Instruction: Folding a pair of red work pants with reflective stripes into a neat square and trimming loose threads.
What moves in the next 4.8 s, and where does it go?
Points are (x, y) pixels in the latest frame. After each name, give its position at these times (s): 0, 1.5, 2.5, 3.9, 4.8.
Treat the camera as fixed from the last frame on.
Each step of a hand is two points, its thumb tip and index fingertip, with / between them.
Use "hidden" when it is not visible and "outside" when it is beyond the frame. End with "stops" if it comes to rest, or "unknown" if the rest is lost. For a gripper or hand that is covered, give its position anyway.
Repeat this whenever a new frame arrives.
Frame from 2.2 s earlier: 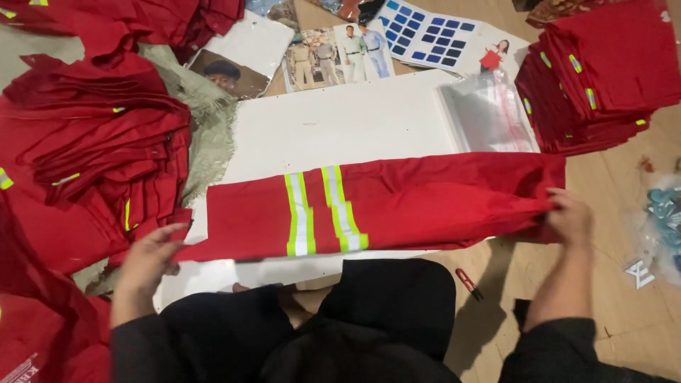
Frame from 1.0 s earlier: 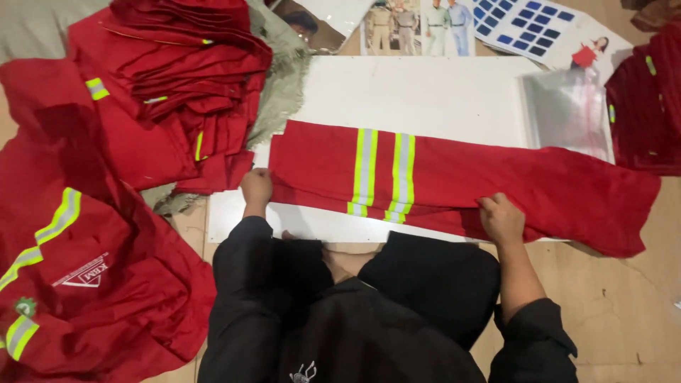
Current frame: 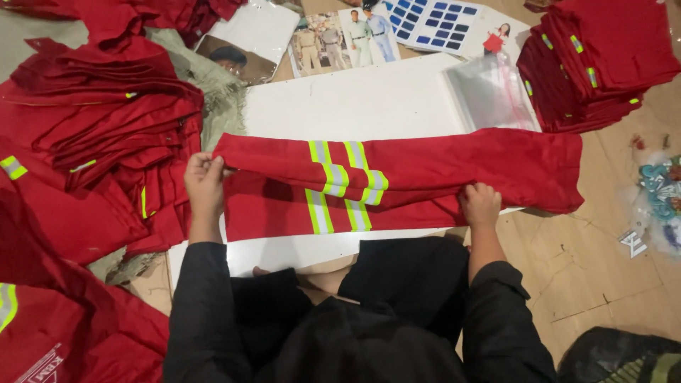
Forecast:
red work pants with reflective stripes: (404, 181) (409, 176) (412, 178) (392, 194) (411, 196)
left hand: (219, 156)/(214, 155) (216, 145)/(201, 131) (255, 230)/(266, 215) (207, 236)/(214, 231) (248, 235)/(247, 233)
right hand: (460, 193)/(469, 192) (454, 206)/(455, 199) (470, 196)/(477, 196) (546, 171)/(562, 175) (519, 185)/(556, 185)

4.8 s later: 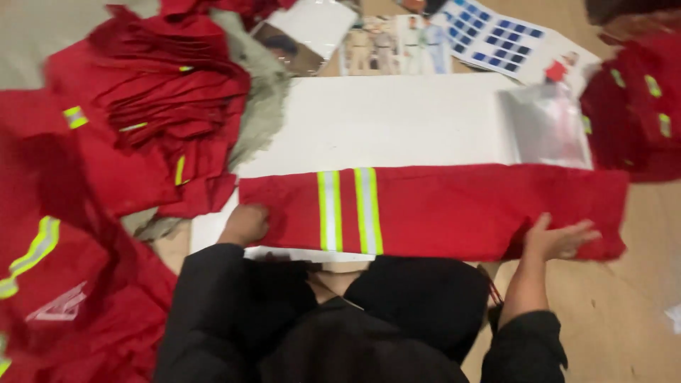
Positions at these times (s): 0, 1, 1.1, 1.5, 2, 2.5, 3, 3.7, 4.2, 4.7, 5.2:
red work pants with reflective stripes: (431, 211) (409, 209) (409, 210) (410, 208) (418, 208) (408, 208) (402, 207) (392, 210) (373, 209) (375, 212) (305, 212)
left hand: (262, 222)/(261, 220) (242, 204)/(233, 200) (236, 196)/(228, 196) (216, 183)/(213, 181) (238, 204)/(228, 201) (232, 207)/(222, 205) (234, 198)/(219, 209) (222, 236)/(219, 238) (222, 239)/(215, 234) (222, 227)/(219, 229) (133, 230)/(98, 215)
right hand: (549, 217)/(591, 224) (421, 187)/(431, 168) (429, 181)/(434, 165) (434, 176)/(441, 158) (420, 178)/(427, 161) (386, 191)/(392, 168) (331, 197)/(348, 169) (208, 190)/(214, 169) (227, 193)/(208, 186) (248, 235)/(246, 212) (385, 195)/(407, 175)

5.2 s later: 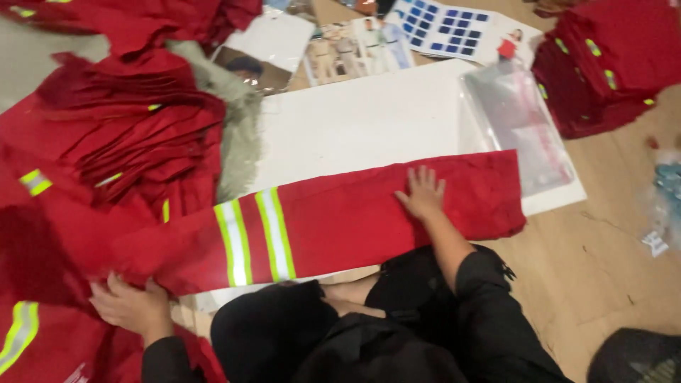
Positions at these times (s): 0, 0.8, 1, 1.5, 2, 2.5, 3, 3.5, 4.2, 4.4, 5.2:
red work pants with reflective stripes: (325, 226) (351, 214) (352, 220) (410, 206) (433, 163) (418, 182) (411, 179) (411, 179) (415, 181) (412, 183) (408, 187)
left hand: (150, 282)/(112, 275) (246, 210)/(252, 185) (244, 214)/(245, 206) (214, 239)/(212, 229) (249, 222)/(243, 224) (223, 213)/(219, 206) (249, 218)/(228, 190) (221, 223)/(229, 233) (234, 220)/(215, 217) (225, 236)/(217, 237) (240, 223)/(226, 240)
right hand: (397, 193)/(413, 169) (478, 165)/(468, 150) (483, 179)/(480, 167) (556, 176)/(555, 169) (599, 157)/(602, 161) (462, 179)/(471, 163) (399, 202)/(404, 178) (399, 199)/(406, 175) (399, 198)/(408, 176) (398, 199)/(406, 177) (372, 219)/(374, 189)

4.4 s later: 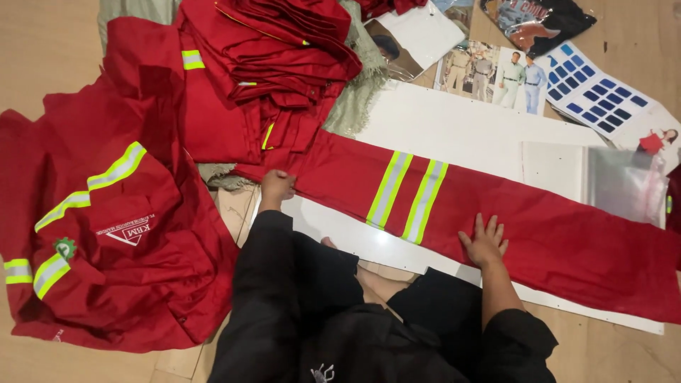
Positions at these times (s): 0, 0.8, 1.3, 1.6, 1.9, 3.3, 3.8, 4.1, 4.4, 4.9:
red work pants with reflective stripes: (484, 221) (478, 223) (470, 225) (463, 236) (470, 232) (462, 221) (459, 227) (463, 223) (465, 226) (468, 226)
left hand: (293, 178)/(286, 176) (312, 174)/(292, 182) (312, 183)/(289, 191) (294, 185)/(278, 191) (294, 180)/(270, 172) (445, 227)/(441, 199) (473, 244)/(484, 208) (483, 246)/(488, 209) (488, 246)/(489, 209) (489, 247)/(490, 209)
right hand: (460, 230)/(478, 214) (426, 233)/(443, 208) (415, 224)/(431, 200) (485, 247)/(500, 224) (608, 278)/(632, 285) (617, 276)/(636, 278) (468, 233)/(477, 206) (620, 243)/(636, 241) (594, 236)/(609, 230) (677, 272)/(657, 263)

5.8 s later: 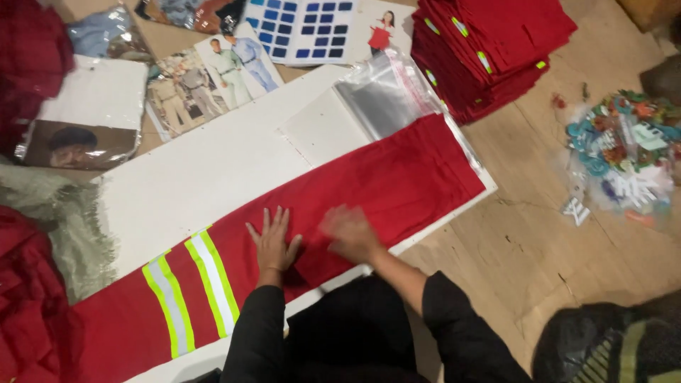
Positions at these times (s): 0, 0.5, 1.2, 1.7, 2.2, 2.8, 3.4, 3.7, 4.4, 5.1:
red work pants with reflective stripes: (285, 243) (278, 239) (278, 240) (291, 245) (297, 235) (290, 243) (280, 237) (273, 247) (270, 245) (252, 254)
left hand: (300, 236)/(288, 209) (306, 236)/(291, 211) (304, 234)/(289, 209) (308, 234)/(293, 211) (210, 257)/(173, 241) (124, 339)/(116, 334) (109, 355)/(104, 361) (58, 352)/(46, 351) (91, 328)/(94, 331) (32, 359)/(49, 339)
right hand: (323, 246)/(321, 224) (429, 195)/(436, 176) (491, 170)/(495, 170) (370, 189)/(379, 165) (376, 174)/(389, 149) (271, 211)/(282, 181) (214, 321)/(215, 288) (215, 334)/(218, 291) (194, 290)/(198, 263) (198, 324)/(211, 287)

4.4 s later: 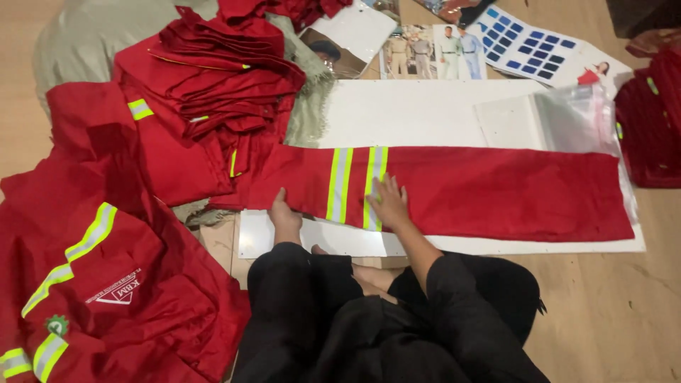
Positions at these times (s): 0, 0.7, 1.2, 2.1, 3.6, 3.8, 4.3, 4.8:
red work pants with reflective stripes: (436, 191) (430, 187) (475, 182) (491, 188) (443, 188) (442, 186) (448, 189) (446, 193)
left hand: (282, 186)/(274, 192) (260, 179)/(269, 174) (481, 196)/(471, 137) (398, 226)/(382, 193) (331, 206)/(345, 182) (333, 201)/(343, 179) (335, 205)/(339, 181) (338, 203)/(336, 180)
right hand: (366, 195)/(373, 179) (357, 222)/(374, 202) (358, 217)/(379, 203) (509, 189)/(525, 207) (472, 200)/(483, 205) (471, 199)/(479, 207) (487, 195)/(500, 191) (346, 229)/(346, 214)

